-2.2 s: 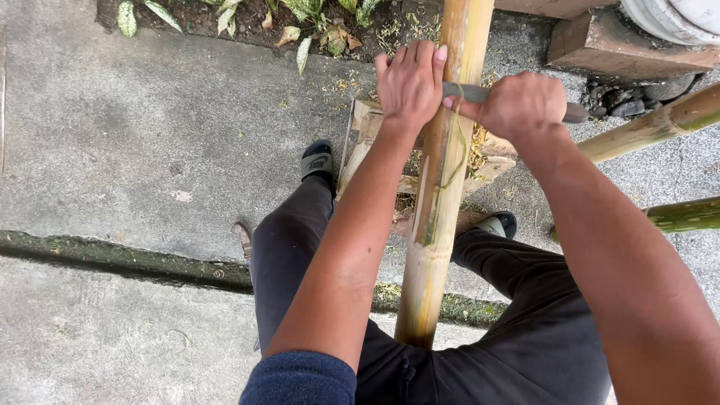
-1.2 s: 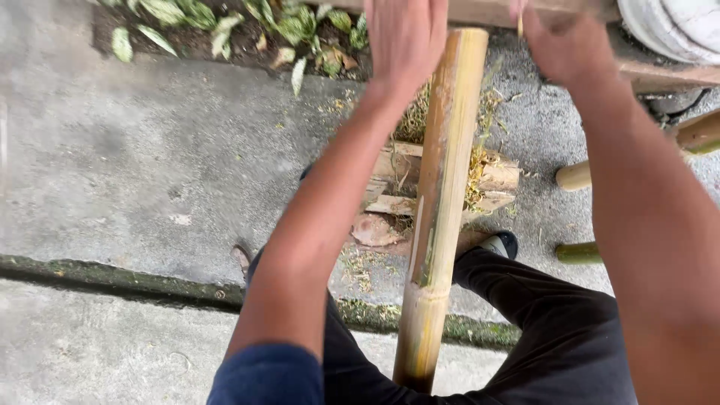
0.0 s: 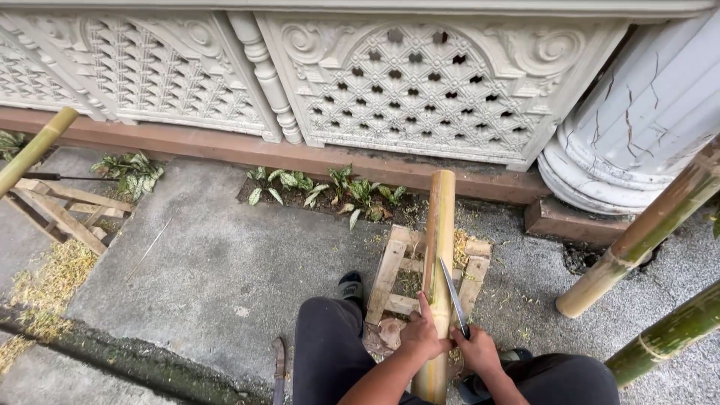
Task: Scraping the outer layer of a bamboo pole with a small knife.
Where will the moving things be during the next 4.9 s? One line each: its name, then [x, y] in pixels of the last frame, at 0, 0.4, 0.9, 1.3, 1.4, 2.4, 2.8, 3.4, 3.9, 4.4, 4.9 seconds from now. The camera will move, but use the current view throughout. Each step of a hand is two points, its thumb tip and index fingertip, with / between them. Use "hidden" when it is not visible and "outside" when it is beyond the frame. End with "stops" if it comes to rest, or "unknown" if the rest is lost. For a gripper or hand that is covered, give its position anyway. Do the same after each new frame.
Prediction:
short scraped bamboo pole: [436, 283] [437, 284] [437, 281] [438, 281] [439, 282] [437, 267] [432, 271] [425, 263] stops
left hand: [455, 349]/[415, 293] [452, 353]/[413, 298] [452, 349]/[411, 297] [454, 349]/[414, 296] [457, 348]/[415, 296] [452, 331]/[410, 291] [445, 325]/[409, 290] [413, 288]/[417, 291] [405, 263]/[420, 291] stops
right hand: [452, 330]/[465, 339] [451, 333]/[463, 342] [451, 330]/[460, 339] [452, 330]/[463, 338] [453, 328]/[464, 337] [454, 317]/[463, 323] [452, 317]/[466, 327] [440, 307]/[471, 318] [440, 307]/[473, 317] [441, 313]/[474, 324] [439, 305]/[471, 320]

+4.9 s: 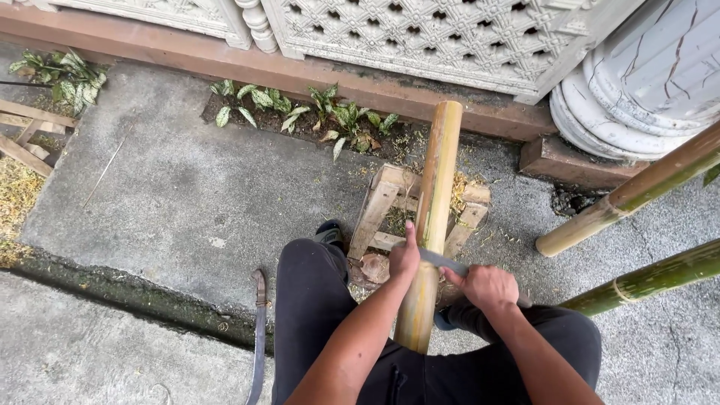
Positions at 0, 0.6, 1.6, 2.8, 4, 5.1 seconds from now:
small knife: [458, 269] [457, 263] [463, 248] [472, 214] [478, 124] [472, 265]
short scraped bamboo pole: [432, 225] [432, 225] [432, 225] [432, 225] [432, 225] [426, 258]
left hand: [409, 223]/[417, 254] [409, 218]/[418, 250] [412, 204]/[419, 236] [419, 171]/[422, 209] [431, 85]/[434, 129] [441, 295]/[401, 265]
right hand: [441, 272]/[472, 286] [443, 266]/[476, 279] [447, 250]/[482, 267] [452, 214]/[487, 233] [460, 121]/[498, 146] [457, 295]/[467, 298]

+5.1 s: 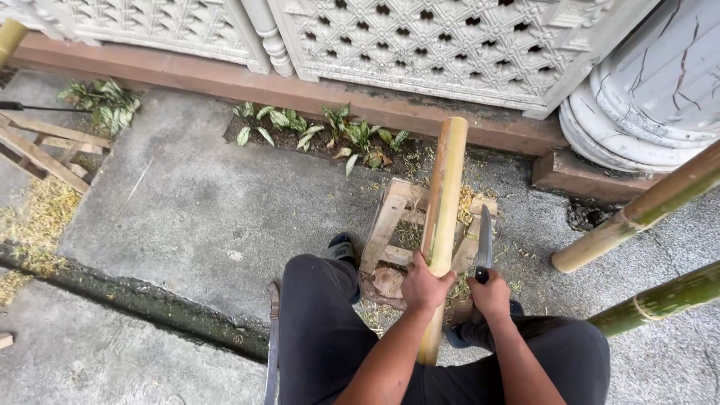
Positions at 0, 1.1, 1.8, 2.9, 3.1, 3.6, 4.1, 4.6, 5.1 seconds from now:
small knife: [484, 247] [486, 259] [494, 255] [460, 263] [462, 261] [462, 261] [462, 262] [461, 243] [462, 229]
short scraped bamboo pole: [439, 240] [440, 238] [441, 235] [442, 216] stops
left hand: [454, 273]/[415, 247] [458, 270]/[421, 253] [426, 253]/[421, 254] [426, 227]/[424, 231] [427, 225]/[425, 231] [428, 221]/[425, 227] [429, 224]/[427, 231] [431, 207]/[429, 212] [429, 195]/[428, 200]
right hand: [470, 276]/[480, 279] [474, 270]/[467, 273] [492, 258]/[492, 274] [442, 268]/[479, 276] [442, 266]/[480, 275] [442, 264]/[479, 274] [442, 264]/[478, 276] [442, 248]/[478, 260] [444, 235]/[483, 250]

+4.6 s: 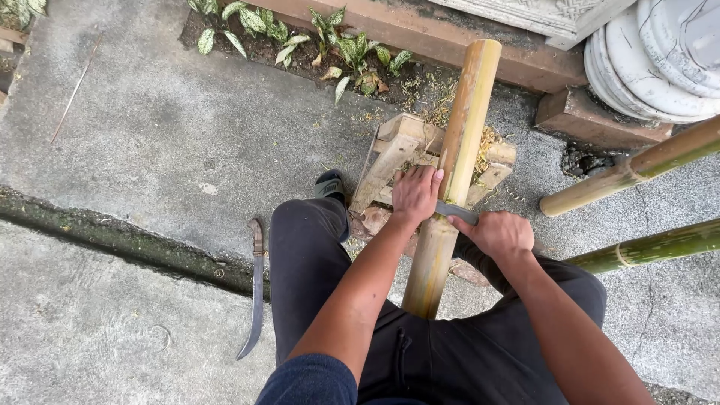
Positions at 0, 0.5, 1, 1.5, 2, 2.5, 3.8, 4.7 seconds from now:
small knife: [468, 217] [472, 202] [475, 182] [480, 142] [486, 84] [495, 39] [459, 233] [466, 194]
left hand: [439, 173]/[433, 176] [438, 158]/[434, 162] [441, 136]/[437, 141] [445, 99]/[441, 105] [451, 42]/[445, 54] unknown
right hand: [449, 223]/[483, 236] [453, 208]/[489, 225] [453, 184]/[489, 202] [456, 144]/[498, 169] [464, 86]/[508, 109] [478, 58]/[515, 81] [439, 237]/[473, 251] [445, 195]/[478, 215]

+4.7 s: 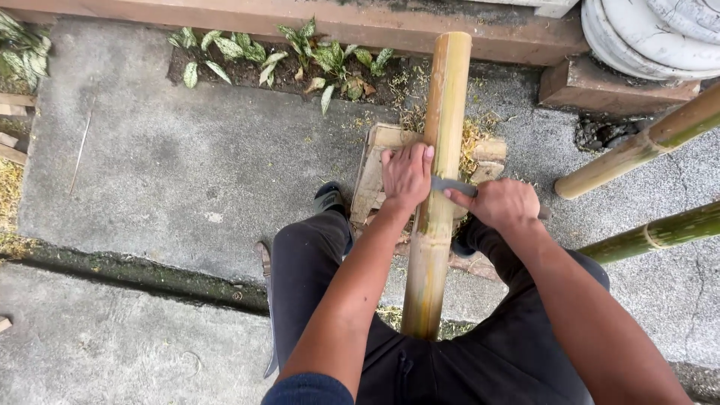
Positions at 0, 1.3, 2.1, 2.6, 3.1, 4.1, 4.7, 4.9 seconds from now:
small knife: [469, 191] [485, 43] [456, 257] [458, 240] [460, 224] [460, 76] [458, 248] [456, 241]
left hand: [427, 148]/[425, 155] [440, 8]/[437, 15] [415, 217]/[409, 210] [418, 203]/[415, 192] [418, 184]/[417, 178] [420, 36]/[415, 43] [413, 212]/[410, 207] [414, 202]/[411, 198]
right hand: [445, 197]/[485, 210] [463, 50]/[509, 71] [429, 271]/[473, 271] [433, 247]/[475, 254] [434, 232]/[475, 241] [437, 82]/[488, 103] [436, 258]/[478, 262] [434, 250]/[474, 257]

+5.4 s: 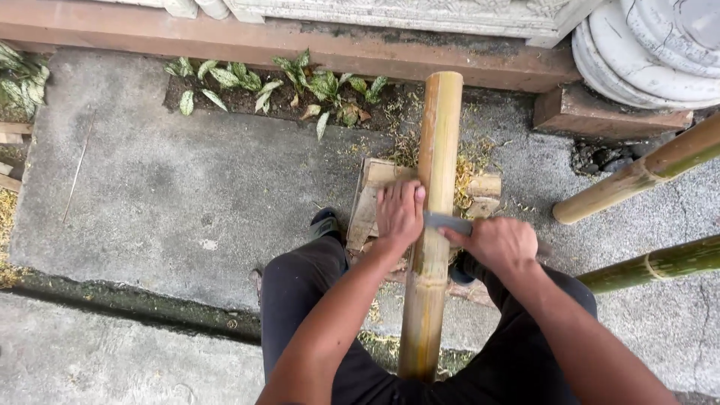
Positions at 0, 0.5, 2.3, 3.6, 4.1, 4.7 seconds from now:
small knife: [465, 227] [471, 193] [490, 19] [472, 235] [494, 232] [493, 253]
left hand: [419, 186]/[418, 180] [425, 159]/[420, 151] unknown
right hand: [440, 233]/[483, 244] [447, 207]/[491, 220] [491, 43]/[515, 76] [461, 264]/[474, 259] [472, 261]/[474, 261] [481, 255]/[469, 263]

